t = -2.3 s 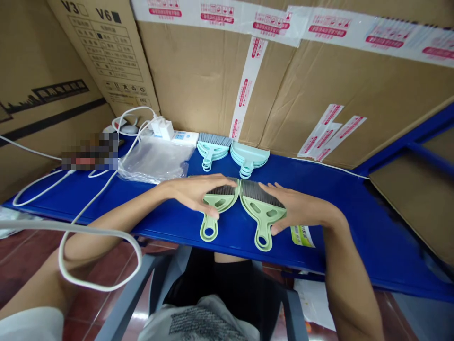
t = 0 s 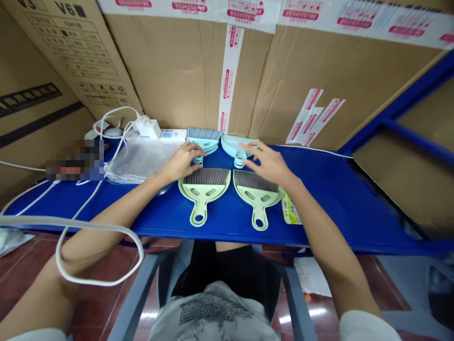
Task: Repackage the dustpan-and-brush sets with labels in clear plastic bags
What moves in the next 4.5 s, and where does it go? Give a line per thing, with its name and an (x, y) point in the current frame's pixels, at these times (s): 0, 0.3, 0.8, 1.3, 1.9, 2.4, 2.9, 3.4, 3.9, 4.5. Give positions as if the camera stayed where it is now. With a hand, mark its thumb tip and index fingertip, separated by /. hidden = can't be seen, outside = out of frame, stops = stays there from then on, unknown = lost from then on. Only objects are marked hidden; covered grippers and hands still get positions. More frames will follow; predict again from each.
yellow-green paper label: (290, 208) (290, 208) (293, 197) (297, 164) (261, 182) (258, 182) (258, 182) (258, 182) (258, 182) (252, 181)
yellow-green paper label: hidden hidden hidden (293, 202) (293, 202) (293, 202) (293, 187) (259, 149) (221, 167) (208, 177)
left hand: (202, 164)/(207, 158) (201, 164)/(206, 159) (204, 160)/(206, 156) (201, 154)/(205, 152) (201, 155)/(205, 153) (201, 155)/(205, 154) (201, 154)/(207, 154) (205, 153)/(208, 155) (213, 164)/(215, 160) (208, 177)/(211, 173)
right hand: (246, 160)/(240, 147) (286, 182)/(288, 176) (290, 184)/(293, 183) (304, 157)/(305, 154) (270, 179)/(272, 178) (286, 181)/(288, 176) (300, 169)/(305, 172) (269, 145)/(268, 154) (239, 163)/(234, 169) (243, 161)/(242, 172)

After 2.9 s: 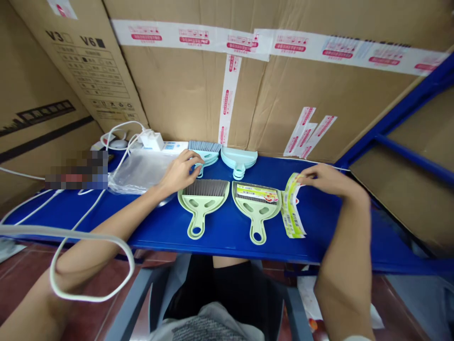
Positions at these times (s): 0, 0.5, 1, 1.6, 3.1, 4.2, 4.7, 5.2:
green dustpan-and-brush set: (256, 206) (256, 206) (256, 206) (256, 206) (252, 205) (247, 185) (239, 183) (236, 182)
yellow-green paper label: (256, 193) (256, 193) (256, 193) (249, 192) (251, 194) (254, 173) (252, 182) (251, 182)
yellow-green paper label: (290, 198) (255, 162) (219, 178) (206, 188) stops
left hand: (201, 165)/(206, 165) (204, 164)/(207, 166) (212, 175)/(214, 171) (206, 187)/(210, 183) (209, 178)/(208, 175) (218, 179)/(224, 182) (223, 186)/(228, 176) (218, 181)/(226, 174)
right hand: (297, 181)/(301, 183) (266, 158)/(265, 166) (236, 174)/(232, 180) (241, 172)/(239, 183) (264, 232)/(244, 178) (250, 207)/(251, 154) (246, 177)/(255, 159) (246, 174)/(246, 161)

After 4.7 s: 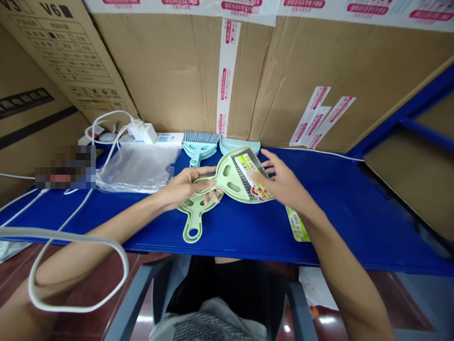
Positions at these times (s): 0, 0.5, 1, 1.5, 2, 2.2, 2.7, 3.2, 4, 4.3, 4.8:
green dustpan-and-brush set: (238, 179) (233, 179) (232, 178) (236, 172) (241, 172) (245, 167) (264, 152) (256, 157) (251, 175) (237, 192) (209, 222)
yellow-green paper label: (253, 177) (253, 177) (250, 175) (253, 170) (254, 172) (257, 168) (276, 155) (269, 159) (267, 171) (254, 184) (231, 212)
clear plastic bag: hidden hidden hidden (142, 164) (156, 146) (161, 139) (192, 204) (191, 210) (195, 226) (200, 241) (193, 241)
left hand: (219, 183)/(226, 170) (213, 177)/(224, 168) (212, 176)/(223, 167) (171, 143)/(167, 137) unknown
right hand: (246, 171)/(257, 150) (246, 168)/(246, 153) (254, 159)/(255, 145) (257, 157)/(268, 141) (262, 156)/(260, 152) (265, 155)/(261, 151) (280, 149)/(285, 136) (269, 156)/(270, 150) (263, 166)/(261, 158) (249, 180)/(245, 170) (222, 203)/(218, 192)

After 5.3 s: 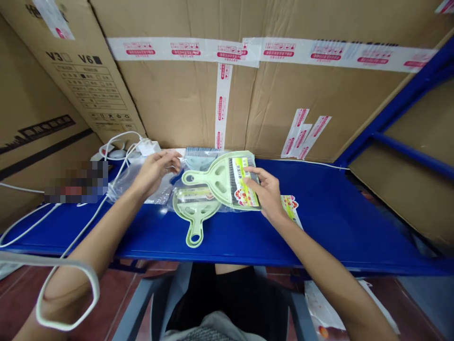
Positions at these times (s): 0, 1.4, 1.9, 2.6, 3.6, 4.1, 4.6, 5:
yellow-green paper label: (244, 182) (240, 178) (237, 180) (235, 181) (235, 183) (233, 181) (233, 184) (232, 178)
clear plastic bag: (206, 180) (219, 180) (221, 182) (225, 182) (226, 185) (225, 182) (225, 185) (225, 181)
left hand: (177, 151)/(179, 159) (199, 174)/(206, 172) (197, 172)/(203, 169) (195, 169)/(199, 167) (196, 170)/(200, 168) (195, 169)/(199, 168) (198, 170)/(201, 169) (194, 169)/(199, 166)
right hand: (241, 178)/(243, 170) (253, 168)/(257, 160) (252, 169)/(247, 171) (251, 172)/(251, 170) (250, 173)/(248, 168) (244, 179)/(240, 166) (235, 191)/(234, 174) (245, 175)/(244, 170)

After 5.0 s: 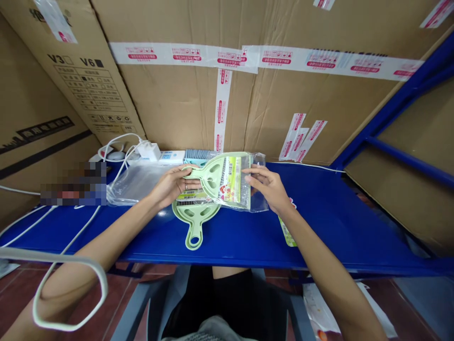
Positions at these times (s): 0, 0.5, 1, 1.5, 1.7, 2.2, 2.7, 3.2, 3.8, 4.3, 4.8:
green dustpan-and-brush set: (221, 180) (221, 181) (285, 161) (269, 170) (269, 171) (268, 170) (266, 171) (272, 171) stops
green dustpan-and-brush set: (196, 209) (196, 209) (196, 209) (196, 209) (196, 209) (196, 209) (196, 209) (196, 209) (195, 211) (224, 180) (226, 183)
yellow-green paper label: (231, 180) (234, 182) (291, 157) (269, 164) stops
yellow-green paper label: (192, 197) (192, 197) (192, 197) (192, 197) (192, 197) (192, 197) (192, 197) (192, 197) (191, 199) (228, 171) (238, 178)
clear plastic bag: (225, 183) (226, 184) (287, 162) (270, 169) (270, 171) (268, 170) (266, 170) (272, 171) stops
left hand: (194, 170)/(199, 168) (198, 172)/(201, 170) (193, 166)/(200, 167) (195, 168)/(201, 168) (195, 168)/(200, 169) (193, 168)/(197, 167) (191, 167)/(192, 166) (190, 168)/(190, 167) (188, 166)/(190, 165) (194, 169)/(195, 165) (210, 191)/(218, 180)
right hand: (244, 177)/(243, 172) (242, 181)/(245, 174) (293, 149)/(287, 147) (272, 157)/(270, 155) (276, 166)/(278, 166) (277, 186)/(274, 186) (271, 184)/(269, 176) (212, 233)/(200, 184) (208, 236)/(191, 184) (223, 204)/(239, 155) (240, 176)/(246, 163)

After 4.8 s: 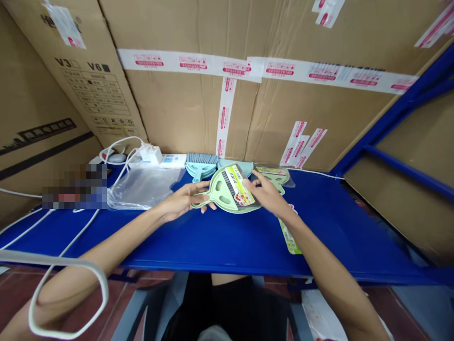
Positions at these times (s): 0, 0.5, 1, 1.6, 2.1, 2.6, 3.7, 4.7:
green dustpan-and-brush set: (228, 189) (227, 191) (228, 191) (238, 178) (241, 181) (236, 196) (196, 238) (223, 186)
yellow-green paper label: (240, 185) (239, 189) (239, 188) (249, 177) (251, 180) (242, 194) (214, 230) (238, 186)
clear plastic bag: (145, 187) (145, 187) (145, 187) (156, 196) (186, 233) (185, 245) (186, 254) (216, 190)
left hand: (213, 198)/(220, 186) (206, 194)/(216, 186) (197, 178)/(204, 177) (159, 179)/(161, 163) (193, 211)/(196, 205) (193, 210)/(193, 215) (207, 213)/(207, 214) (198, 181)/(197, 176)
right hand: (242, 183)/(247, 169) (242, 184)/(243, 178) (247, 182)/(245, 173) (258, 176)/(255, 167) (260, 175)/(255, 168) (249, 183)/(244, 176) (217, 218)/(214, 206) (248, 185)/(242, 178)

